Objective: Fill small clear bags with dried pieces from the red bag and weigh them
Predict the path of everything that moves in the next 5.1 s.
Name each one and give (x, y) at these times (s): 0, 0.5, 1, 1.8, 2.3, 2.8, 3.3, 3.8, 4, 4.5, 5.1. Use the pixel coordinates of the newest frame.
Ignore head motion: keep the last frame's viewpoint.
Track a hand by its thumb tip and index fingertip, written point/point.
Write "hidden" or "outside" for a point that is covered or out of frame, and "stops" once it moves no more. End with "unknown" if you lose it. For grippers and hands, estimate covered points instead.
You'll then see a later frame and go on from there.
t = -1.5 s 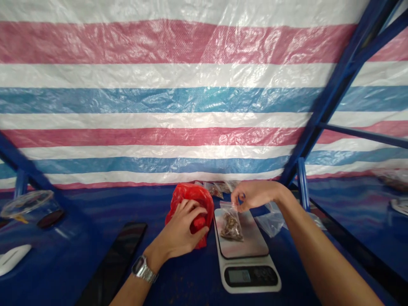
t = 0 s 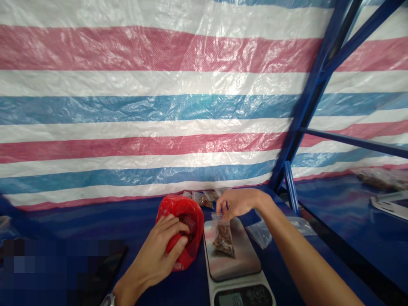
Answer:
small clear zip bag of dried pieces: (223, 236) (196, 235) (184, 211) (189, 219) (189, 221) (190, 220) (190, 217) (193, 218) (192, 219) (193, 214) (197, 224)
left hand: (186, 236)/(191, 235) (189, 225)/(192, 226) (176, 214)/(181, 211) (176, 227)/(183, 212) (175, 228)/(182, 210) (177, 227)/(184, 211) (177, 228)/(180, 211) (179, 232)/(184, 223) (177, 231)/(181, 228) (177, 221)/(180, 221) (177, 219)/(181, 209)
right hand: (224, 223)/(219, 218) (191, 230)/(188, 226) (187, 224)/(183, 215) (197, 226)/(201, 225) (195, 227)/(200, 228) (194, 225)/(198, 229) (196, 223)/(195, 227) (196, 221)/(192, 223) (197, 221)/(192, 222) (198, 224)/(195, 220) (200, 219)/(204, 220)

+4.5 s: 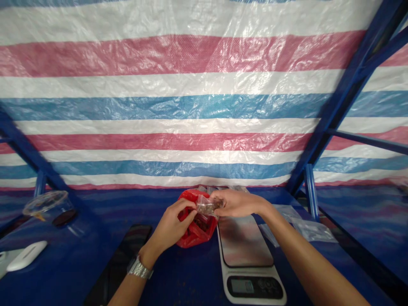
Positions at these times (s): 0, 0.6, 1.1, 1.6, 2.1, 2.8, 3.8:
small clear zip bag of dried pieces: (209, 206) (214, 215) (242, 232) (242, 232) (242, 232) (200, 216) (179, 209)
left hand: (195, 211)/(197, 211) (196, 208)/(199, 201) (195, 210)/(201, 206) (194, 210)/(200, 208) (194, 210)/(199, 208) (210, 232)/(209, 205) (186, 210)/(185, 197)
right hand: (214, 215)/(211, 212) (218, 210)/(220, 212) (233, 209)/(225, 202) (241, 206)/(234, 201) (240, 212)/(230, 205) (206, 207)/(205, 209) (202, 221)/(193, 219)

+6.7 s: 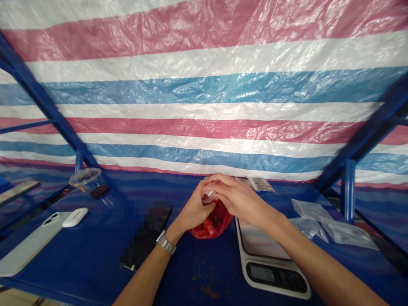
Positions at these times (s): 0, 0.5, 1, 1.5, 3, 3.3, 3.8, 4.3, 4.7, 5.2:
small clear zip bag of dried pieces: (207, 200) (194, 190) (212, 201) (261, 223) (258, 220) (254, 216) (233, 206) (236, 209) (233, 208) (233, 211)
small clear scoop cup: (210, 195) (216, 205) hidden hidden (221, 205) stops
left hand: (219, 201)/(217, 182) (207, 184)/(200, 172) (218, 187)/(213, 179) (221, 197)/(224, 191) (206, 188)/(209, 187) (224, 203)/(229, 202) (228, 200)/(232, 195) (230, 203)/(234, 200) (228, 201)/(230, 201) (234, 203)/(233, 207)
right hand: (220, 193)/(201, 192) (219, 210)/(215, 208) (221, 209)/(220, 196) (272, 221)/(265, 212) (262, 222)/(258, 207) (252, 218)/(253, 211) (247, 198)/(244, 199) (246, 196)/(243, 199) (244, 199)/(241, 202) (241, 201)/(240, 205)

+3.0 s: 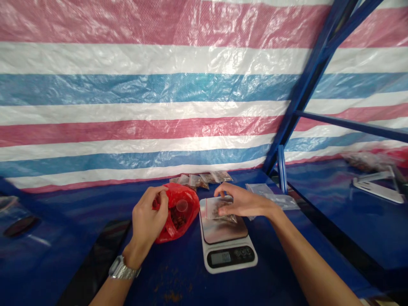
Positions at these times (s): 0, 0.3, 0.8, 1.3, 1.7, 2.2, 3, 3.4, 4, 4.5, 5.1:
small clear zip bag of dried pieces: (221, 212) (218, 209) (198, 205) (200, 207) (198, 206) (197, 209) (223, 176) (219, 176) (222, 178) stops
red plastic bag: (176, 212) (176, 212) (176, 212) (176, 212) (176, 212) (176, 212) (176, 212) (176, 212) (173, 216) (170, 220) (160, 223)
left hand: (163, 193)/(167, 191) (181, 204)/(186, 203) (185, 200)/(190, 195) (188, 203)/(193, 200) (186, 202)/(189, 201) (190, 203)/(191, 206) (178, 200)/(181, 190) (158, 193)/(162, 191) (163, 237)/(174, 231) (169, 255)/(179, 237) (145, 237)/(155, 222)
right hand: (218, 214)/(216, 200) (210, 212)/(211, 205) (200, 196)/(199, 197) (200, 194)/(200, 196) (197, 196)/(196, 200) (196, 199)/(196, 203) (232, 166)/(230, 168) (221, 176)/(218, 177) (188, 188)/(180, 192) (153, 232)/(159, 227) (178, 210)/(174, 213)

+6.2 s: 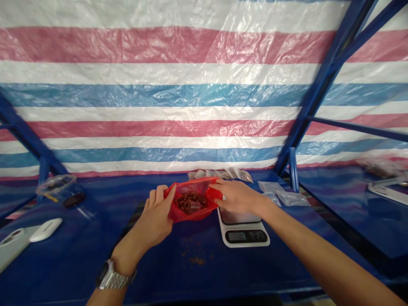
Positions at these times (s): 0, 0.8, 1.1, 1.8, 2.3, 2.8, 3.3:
red plastic bag: (193, 201) (185, 196) (185, 196) (185, 196) (187, 198) (188, 204) (193, 203)
small clear zip bag: (270, 187) (265, 185) (264, 174) (208, 182) (175, 169) (180, 187) (182, 195)
left hand: (166, 213)/(179, 185) (215, 165)/(222, 166) (223, 178)/(233, 177) (217, 179)/(214, 169) (189, 167)/(185, 166) (183, 189)/(182, 189) (181, 204)/(183, 198)
right hand: (214, 199)/(206, 195) (262, 185)/(253, 180) (265, 169)/(259, 167) (213, 174)/(210, 171) (198, 185)/(197, 188) (196, 208)/(195, 199) (204, 194)/(199, 193)

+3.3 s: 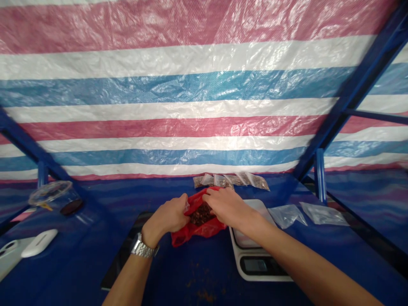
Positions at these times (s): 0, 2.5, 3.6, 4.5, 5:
red plastic bag: (199, 218) (205, 209) (205, 209) (205, 209) (206, 205)
small clear zip bag: (186, 206) (179, 189) (203, 190) (177, 205) (188, 219)
small clear scoop cup: hidden hidden (208, 184) (202, 200) hidden
left hand: (185, 218)/(188, 211) (195, 194)/(192, 181) (215, 191)/(212, 178) (193, 202)/(196, 196) (203, 231)/(206, 226)

